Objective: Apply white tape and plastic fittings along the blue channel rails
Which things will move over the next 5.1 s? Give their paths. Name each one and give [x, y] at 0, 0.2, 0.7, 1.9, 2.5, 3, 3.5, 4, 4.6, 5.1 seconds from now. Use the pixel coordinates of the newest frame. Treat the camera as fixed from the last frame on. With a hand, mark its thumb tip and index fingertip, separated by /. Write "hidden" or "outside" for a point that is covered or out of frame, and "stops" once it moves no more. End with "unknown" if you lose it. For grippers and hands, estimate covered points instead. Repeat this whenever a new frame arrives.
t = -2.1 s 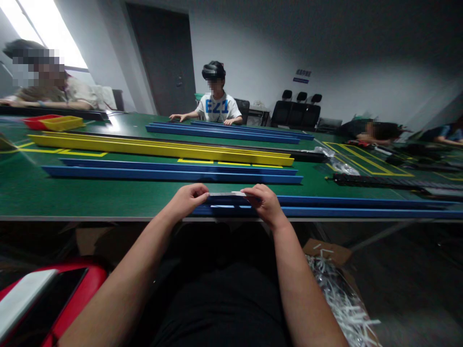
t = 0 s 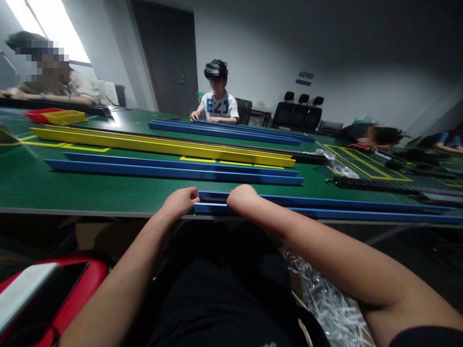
white-backed tape strip: [215, 199] [215, 199] [216, 198] [228, 197] [233, 200] [233, 200] [235, 200] [240, 200] [248, 202] [250, 201]
left hand: [200, 199]/[196, 201] [200, 198]/[196, 200] [200, 199]/[201, 198] [222, 201]/[222, 200] [222, 200]/[222, 199] [219, 199]/[223, 197] [222, 199]/[224, 198] [235, 201]/[235, 199] stops
right hand: [235, 204]/[233, 206] [236, 204]/[234, 206] [237, 204]/[235, 206] [233, 202]/[234, 204] [244, 204]/[237, 201] [241, 214]/[242, 205] [243, 216]/[243, 206] [243, 215]/[242, 206] [263, 211]/[255, 206] [266, 216]/[261, 208]

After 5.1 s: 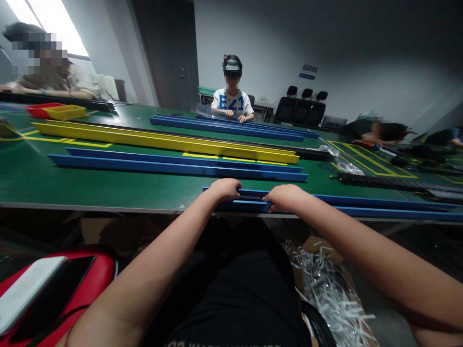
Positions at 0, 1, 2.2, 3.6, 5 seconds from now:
long blue channel rail: [340, 207] [340, 207] [324, 206] [306, 206] [305, 206]
white-backed tape strip: [255, 198] [260, 197] [274, 197] [257, 195] [259, 195]
left hand: [238, 196]/[239, 193] [249, 197]/[247, 194] [243, 196]/[241, 194] [218, 196]/[216, 194] [227, 197]/[225, 195]
right hand: [271, 212]/[266, 204] [271, 213]/[266, 202] [285, 190]/[286, 197] [275, 187]/[280, 199] unknown

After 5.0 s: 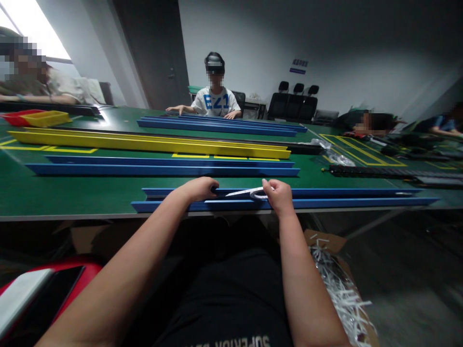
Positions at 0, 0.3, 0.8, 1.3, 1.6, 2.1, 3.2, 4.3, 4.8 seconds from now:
white-backed tape strip: [250, 192] [251, 192] [251, 191] [252, 191] [252, 191] [251, 192] [258, 192] [261, 194] [262, 193]
left hand: [216, 196]/[215, 194] [220, 196]/[219, 193] [223, 195]/[222, 193] [229, 196]/[227, 193] [231, 196]/[229, 193] [232, 196]/[231, 194] [235, 196]/[234, 193] [246, 196]/[244, 193] [248, 196]/[244, 194]

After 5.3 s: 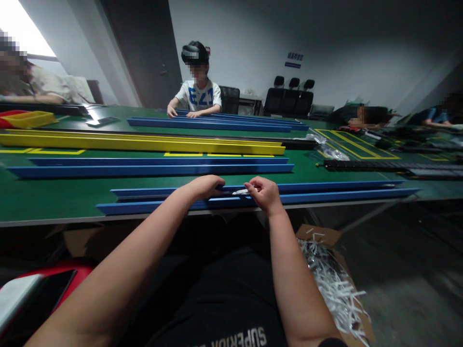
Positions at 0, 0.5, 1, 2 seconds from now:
left hand: [224, 193]/[221, 192] [209, 188]/[212, 189] [214, 190]/[212, 189] [211, 194]/[210, 190]
right hand: [246, 184]/[250, 189] [238, 188]/[240, 190] [250, 195]/[242, 196] [254, 195]/[252, 198]

